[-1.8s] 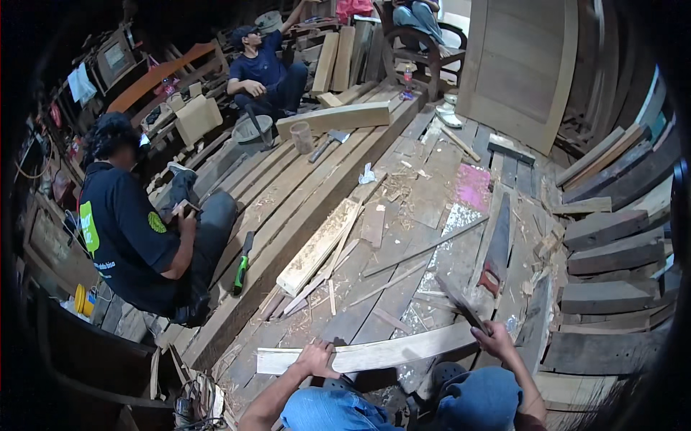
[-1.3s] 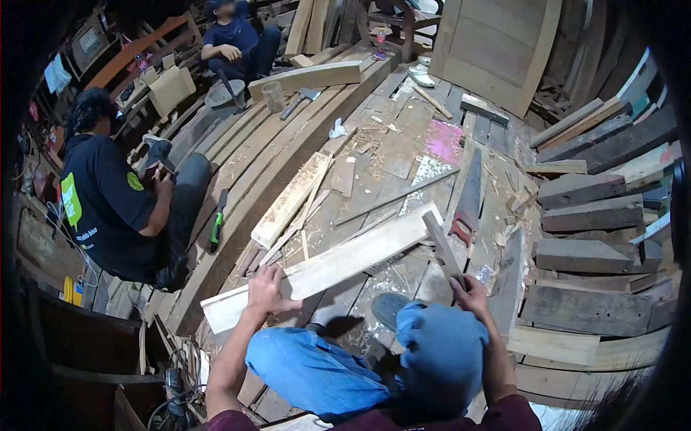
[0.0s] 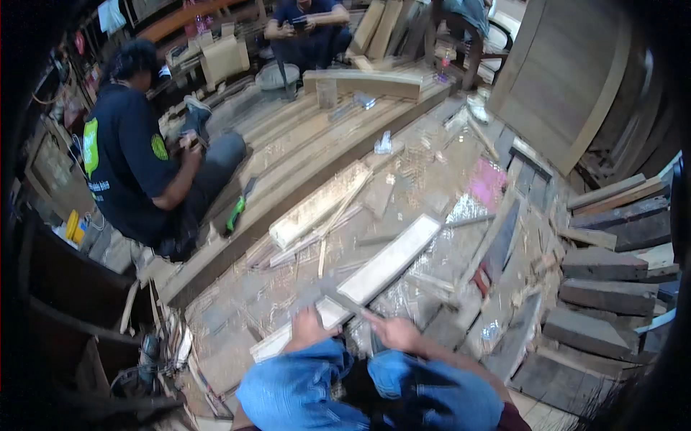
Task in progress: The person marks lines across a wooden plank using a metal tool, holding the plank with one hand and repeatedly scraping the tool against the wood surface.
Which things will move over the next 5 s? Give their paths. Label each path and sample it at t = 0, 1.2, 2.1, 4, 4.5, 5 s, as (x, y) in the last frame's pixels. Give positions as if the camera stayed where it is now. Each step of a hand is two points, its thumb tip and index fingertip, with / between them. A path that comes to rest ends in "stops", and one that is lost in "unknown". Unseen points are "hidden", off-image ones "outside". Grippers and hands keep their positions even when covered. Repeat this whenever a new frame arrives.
long pale wooden plank: (351, 293) (354, 298) (351, 300) (248, 331) stops
flat metal file: (351, 305) (413, 257) (439, 246) hidden hidden (409, 295)
left hand: (339, 330)/(313, 307) (347, 328)/(324, 304) (344, 329)/(322, 309) outside/(351, 388) outside/(350, 384) (363, 294)/(333, 291)
right hand: (374, 329)/(366, 311) (430, 280)/(423, 260) (447, 268)/(452, 254) (426, 312)/(421, 291) (425, 315)/(420, 294) (420, 317)/(416, 297)

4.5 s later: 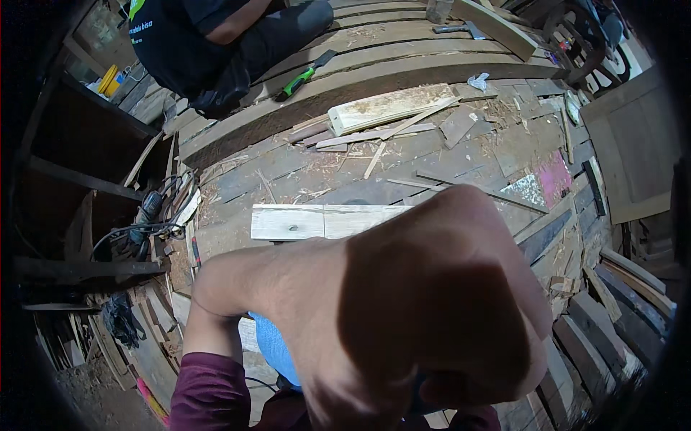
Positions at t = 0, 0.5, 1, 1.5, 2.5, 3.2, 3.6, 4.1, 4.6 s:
long pale wooden plank: (362, 221) (362, 221) (397, 220) stops
flat metal file: hidden (446, 240) (465, 227) (396, 230) (490, 226) (428, 233) (460, 224) (477, 238) (426, 234)
left hand: outside/(466, 361) (443, 220)/(411, 202) (366, 246)/(372, 202) stops
right hand: (450, 268)/(456, 245) (444, 268)/(452, 246) (462, 262)/(471, 241) (413, 263)/(415, 241) (475, 256)/(486, 236) (443, 267)/(447, 246) (467, 259)/(474, 237) (468, 271)/(480, 254) (442, 270)/(445, 248)

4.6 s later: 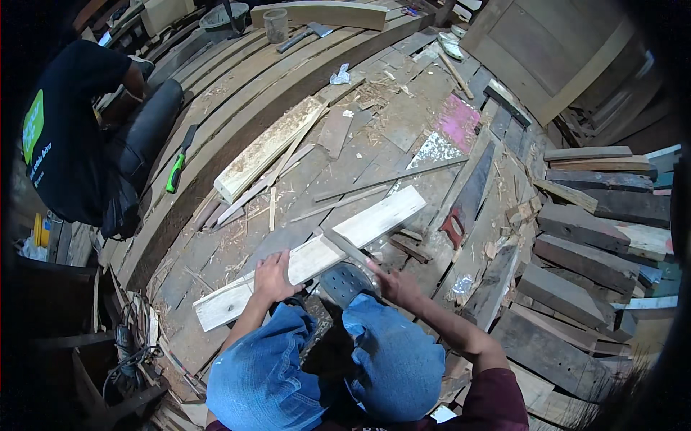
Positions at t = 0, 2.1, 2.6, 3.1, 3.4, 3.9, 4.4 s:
flat metal file: (351, 250) (383, 227) (383, 230) (380, 229) (415, 203) (419, 204) (423, 205)
right hand: (385, 273)/(375, 253) (384, 259)/(393, 237) (389, 265)/(395, 242) (392, 267)/(396, 240) (418, 244)/(423, 214) (419, 244)/(425, 216) (422, 241)/(428, 216)

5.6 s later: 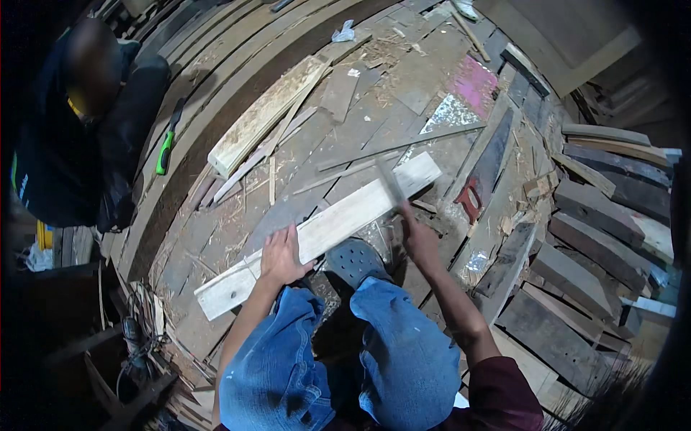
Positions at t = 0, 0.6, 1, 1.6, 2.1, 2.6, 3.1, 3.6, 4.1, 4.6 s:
flat metal file: (393, 187) (412, 185) (440, 179) (404, 192) (370, 215) (336, 232) (341, 228) (345, 224) (375, 204) (399, 186)
right hand: (404, 226)/(405, 199) (411, 227)/(415, 200) (440, 213)/(446, 189) (414, 235)/(414, 207) (391, 255)/(386, 228) (383, 260)/(368, 235) (381, 263)/(368, 240) (388, 258)/(374, 236) (399, 240)/(392, 215) (413, 224)/(413, 199)

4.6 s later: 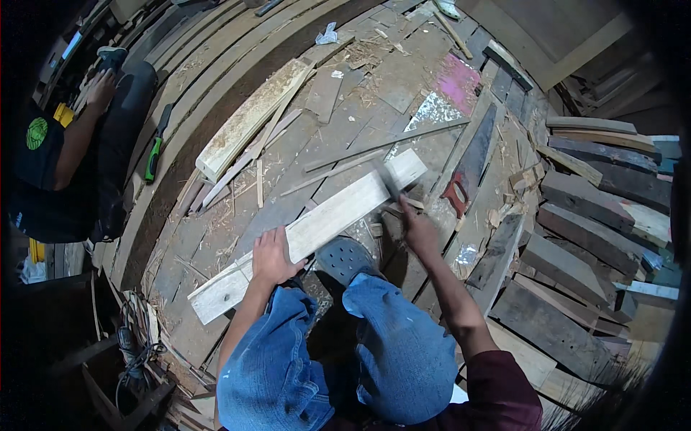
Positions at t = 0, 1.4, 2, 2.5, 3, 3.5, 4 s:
flat metal file: (389, 183) (418, 165) (424, 165) (429, 181) (402, 176) (413, 175) (427, 177)
right hand: (404, 220)/(402, 196) (429, 200)/(428, 177) (427, 199)/(431, 173) (432, 216)/(437, 191) (408, 222)/(405, 194) (415, 219)/(417, 192) (427, 214)/(434, 190)

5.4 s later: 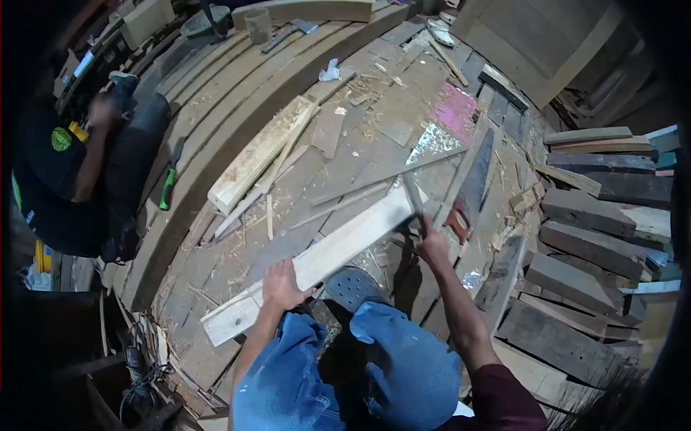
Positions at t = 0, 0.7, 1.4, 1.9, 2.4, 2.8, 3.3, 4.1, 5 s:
flat metal file: (413, 198) (380, 231) (404, 227) (409, 215) (401, 227) (405, 222) (419, 210) (423, 209) (399, 222)
left hand: (311, 290)/(290, 261) (318, 282)/(293, 258) (319, 272)/(293, 269) (319, 275)/(298, 255) (328, 283)/(306, 247) (328, 282)/(308, 245) stops
right hand: (416, 241)/(416, 216) (399, 257)/(404, 259) (413, 251)/(417, 256) (413, 240)/(409, 256) (404, 254)/(411, 257) (410, 244)/(408, 262) (421, 228)/(416, 246) (430, 229)/(423, 245) (408, 246)/(405, 265)

